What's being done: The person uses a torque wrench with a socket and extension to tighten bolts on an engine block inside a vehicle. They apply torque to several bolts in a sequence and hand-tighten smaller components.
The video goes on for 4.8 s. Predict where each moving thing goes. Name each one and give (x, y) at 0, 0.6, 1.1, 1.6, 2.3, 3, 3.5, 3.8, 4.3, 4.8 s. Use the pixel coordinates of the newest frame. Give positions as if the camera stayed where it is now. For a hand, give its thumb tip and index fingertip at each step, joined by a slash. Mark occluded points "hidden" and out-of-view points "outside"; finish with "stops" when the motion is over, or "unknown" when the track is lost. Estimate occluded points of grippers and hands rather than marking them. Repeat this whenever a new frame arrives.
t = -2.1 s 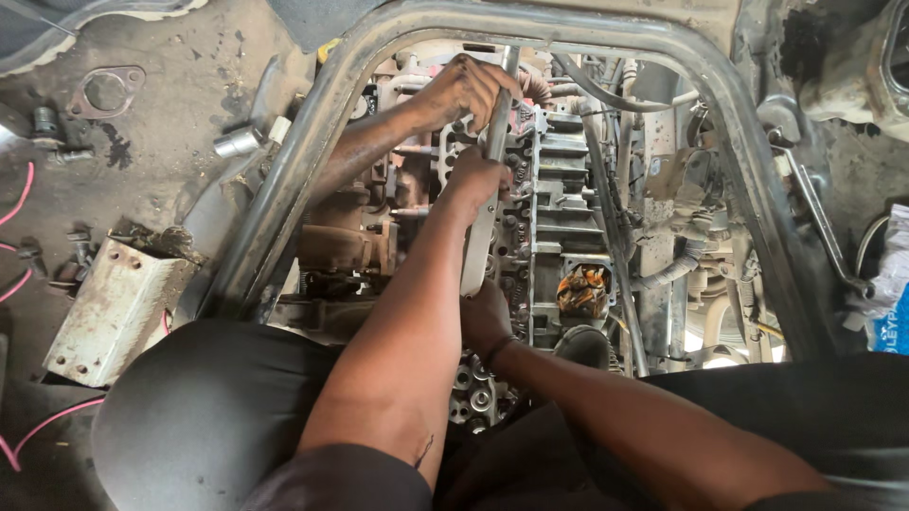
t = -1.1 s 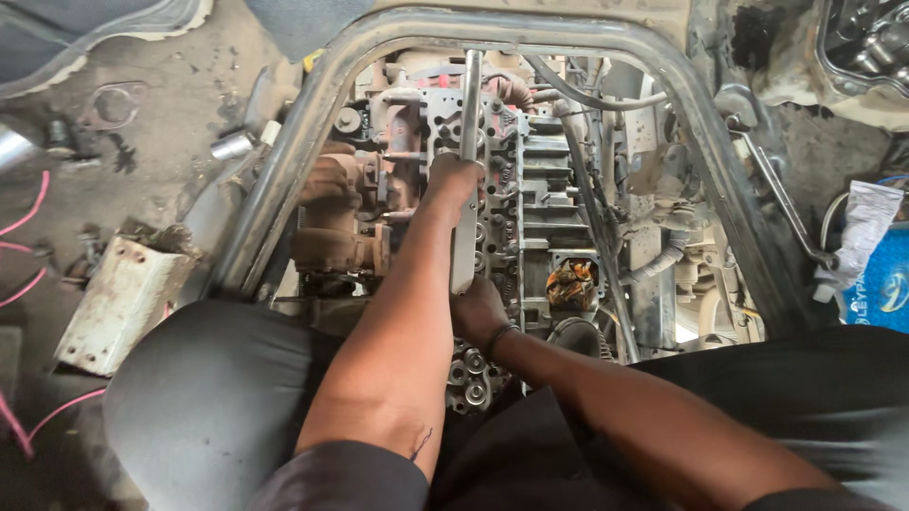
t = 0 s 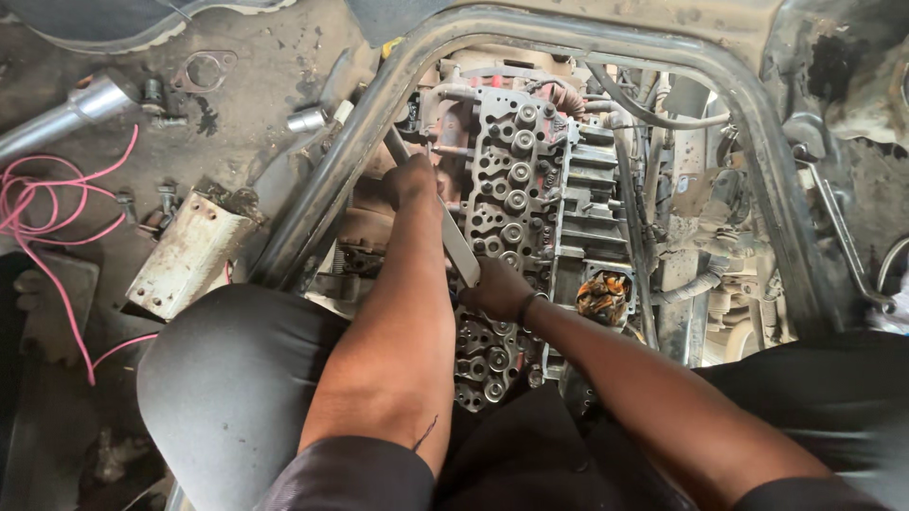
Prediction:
long silver torque wrench: (446, 217) (456, 209) (467, 211) (471, 210) (472, 210) (476, 207) (491, 205) stops
left hand: (422, 158)/(428, 167) (448, 164)/(452, 170) (466, 158)/(466, 167) (469, 159)/(466, 166) (472, 158)/(465, 163) (481, 157)/(480, 163) (501, 163)/(498, 165) stops
right hand: (464, 295)/(469, 287) (453, 289)/(468, 273) (461, 283)/(469, 275) (461, 276)/(471, 272) (462, 279)/(470, 269) (459, 279)/(470, 273) (463, 277)/(470, 281) stops

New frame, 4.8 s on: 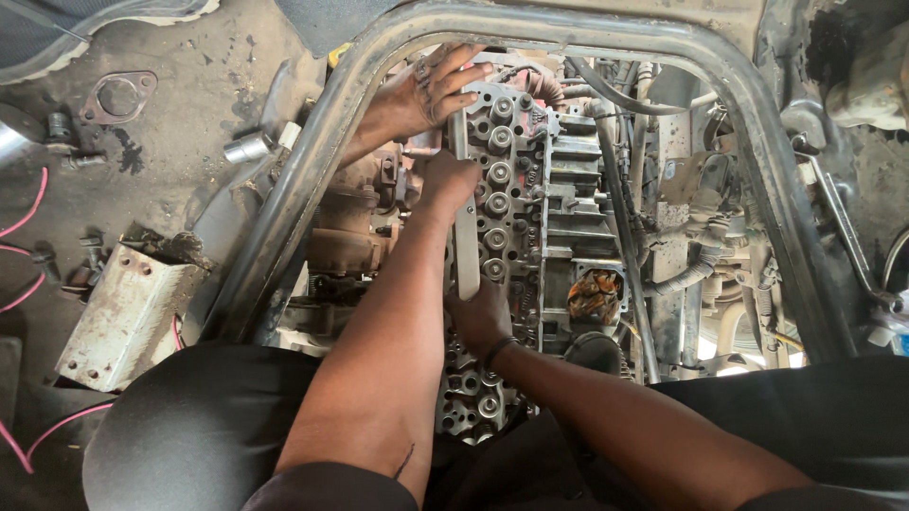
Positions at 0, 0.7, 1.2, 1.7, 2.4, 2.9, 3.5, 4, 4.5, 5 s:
long silver torque wrench: (466, 214) (489, 219) (476, 213) (460, 205) (480, 199) (464, 204) (459, 207) (471, 202) stops
left hand: (472, 172)/(467, 173) (502, 173)/(494, 173) (495, 178)/(492, 184) (464, 166)/(462, 165) (471, 164)/(454, 141) (444, 155)/(446, 157) (428, 161)/(432, 166) (459, 163)/(457, 168) (465, 164)/(460, 171) (468, 159)/(461, 163)
right hand: (447, 297)/(452, 299) (446, 288)/(458, 291) (450, 290)/(456, 295) (456, 308)/(455, 301) (513, 287)/(514, 280) (515, 285)/(516, 280) (511, 283)/(511, 268) (507, 279)/(514, 267) (501, 280)/(512, 275) (502, 277)/(514, 266)

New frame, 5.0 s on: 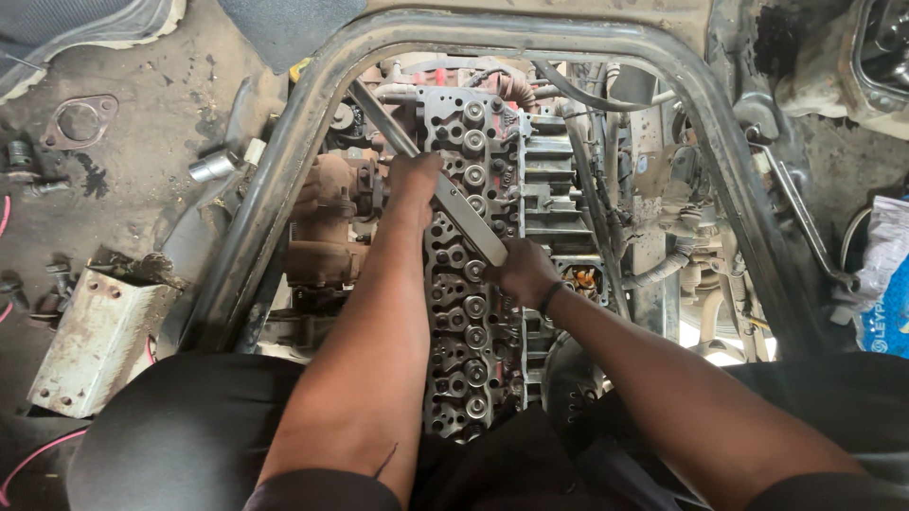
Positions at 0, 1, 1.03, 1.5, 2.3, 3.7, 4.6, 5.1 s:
long silver torque wrench: (447, 193) (456, 188) (456, 188) (463, 186) (477, 180) (503, 178) stops
left hand: (440, 156)/(434, 161) (447, 155)/(439, 155) (447, 155)/(439, 153) (455, 153)/(450, 152) (471, 144)/(464, 143) (507, 130)/(500, 126) stops
right hand: (480, 273)/(493, 261) (485, 270)/(498, 260) (486, 270)/(499, 260) (489, 268)/(501, 260) (490, 264)/(506, 259) (499, 260)/(512, 259) stops

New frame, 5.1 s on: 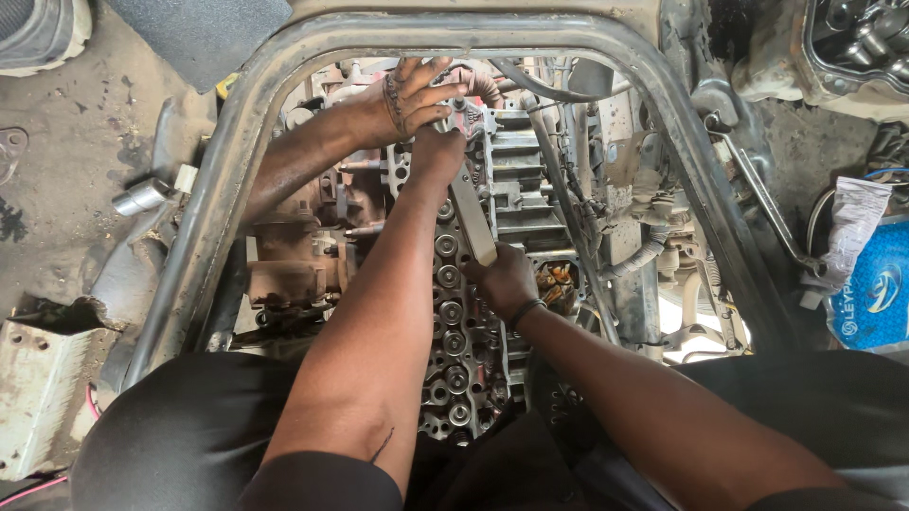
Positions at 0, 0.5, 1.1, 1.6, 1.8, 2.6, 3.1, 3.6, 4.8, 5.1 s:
long silver torque wrench: (462, 185) (459, 184) (459, 185) (459, 185) (459, 185) (463, 188) (465, 189) (466, 191) (478, 195) (484, 196)
left hand: (456, 138)/(452, 134) (457, 142)/(456, 143) (455, 143)/(441, 138) (454, 143)/(444, 140) (455, 142)/(439, 140) (457, 143)/(439, 140) (464, 142)/(455, 133) (465, 144)/(452, 129) (487, 149)/(464, 134) (494, 148)/(471, 139)

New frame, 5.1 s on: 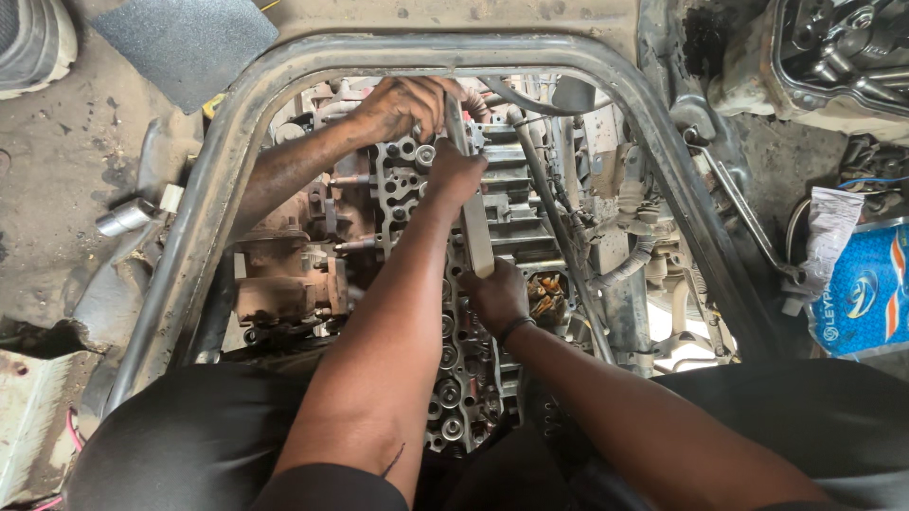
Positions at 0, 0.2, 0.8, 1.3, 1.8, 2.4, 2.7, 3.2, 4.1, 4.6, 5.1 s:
long silver torque wrench: (473, 204) (476, 205) (479, 207) (481, 210) (488, 211) (495, 213) (496, 213) (501, 216) (499, 212) (475, 205) (433, 213)
left hand: (482, 158)/(460, 148) (486, 158)/(466, 149) (486, 163)/(465, 153) (490, 164)/(468, 156) (500, 165)/(475, 150) (509, 168)/(486, 157) (510, 169)/(485, 152) (516, 169)/(492, 154) (513, 168)/(493, 157) (486, 161)/(476, 161) (421, 162)/(418, 155)
right hand: (462, 279)/(471, 286) (462, 276)/(473, 282) (461, 277)/(474, 284) (462, 275)/(473, 285) (465, 275)/(474, 284) (469, 273)/(476, 280) (470, 272)/(476, 279) (470, 271)/(478, 277) (472, 270)/(477, 281) (460, 280)/(473, 286) (446, 289)/(464, 286)

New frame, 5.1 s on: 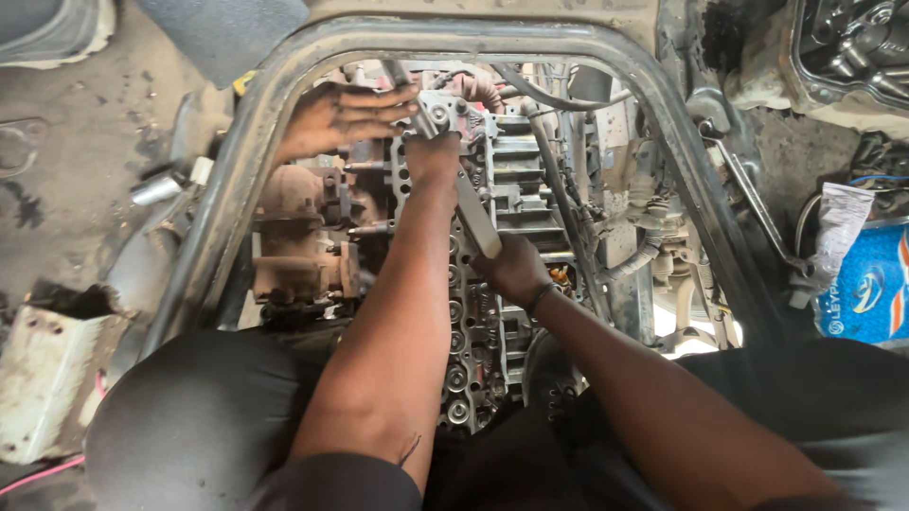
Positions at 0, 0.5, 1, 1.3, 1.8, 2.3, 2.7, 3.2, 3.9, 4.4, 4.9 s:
long silver torque wrench: (463, 187) (440, 208) (431, 220) (440, 205) (453, 197) (455, 192) (457, 190) (458, 184) (458, 184) (461, 183) (468, 181)
left hand: (453, 138)/(450, 132) (411, 168)/(391, 179) (403, 168)/(393, 171) (419, 154)/(413, 154) (444, 145)/(440, 152) (455, 148)/(454, 156) (455, 147)/(455, 154) (459, 145)/(455, 149) (460, 142)/(457, 145) (462, 139)/(448, 140) (469, 138)/(463, 140)
right hand: (473, 258)/(489, 258) (466, 276)/(479, 264) (460, 282)/(473, 269) (461, 277)/(475, 268) (465, 271)/(480, 262) (469, 269)/(484, 263) (469, 270)/(486, 262) stops

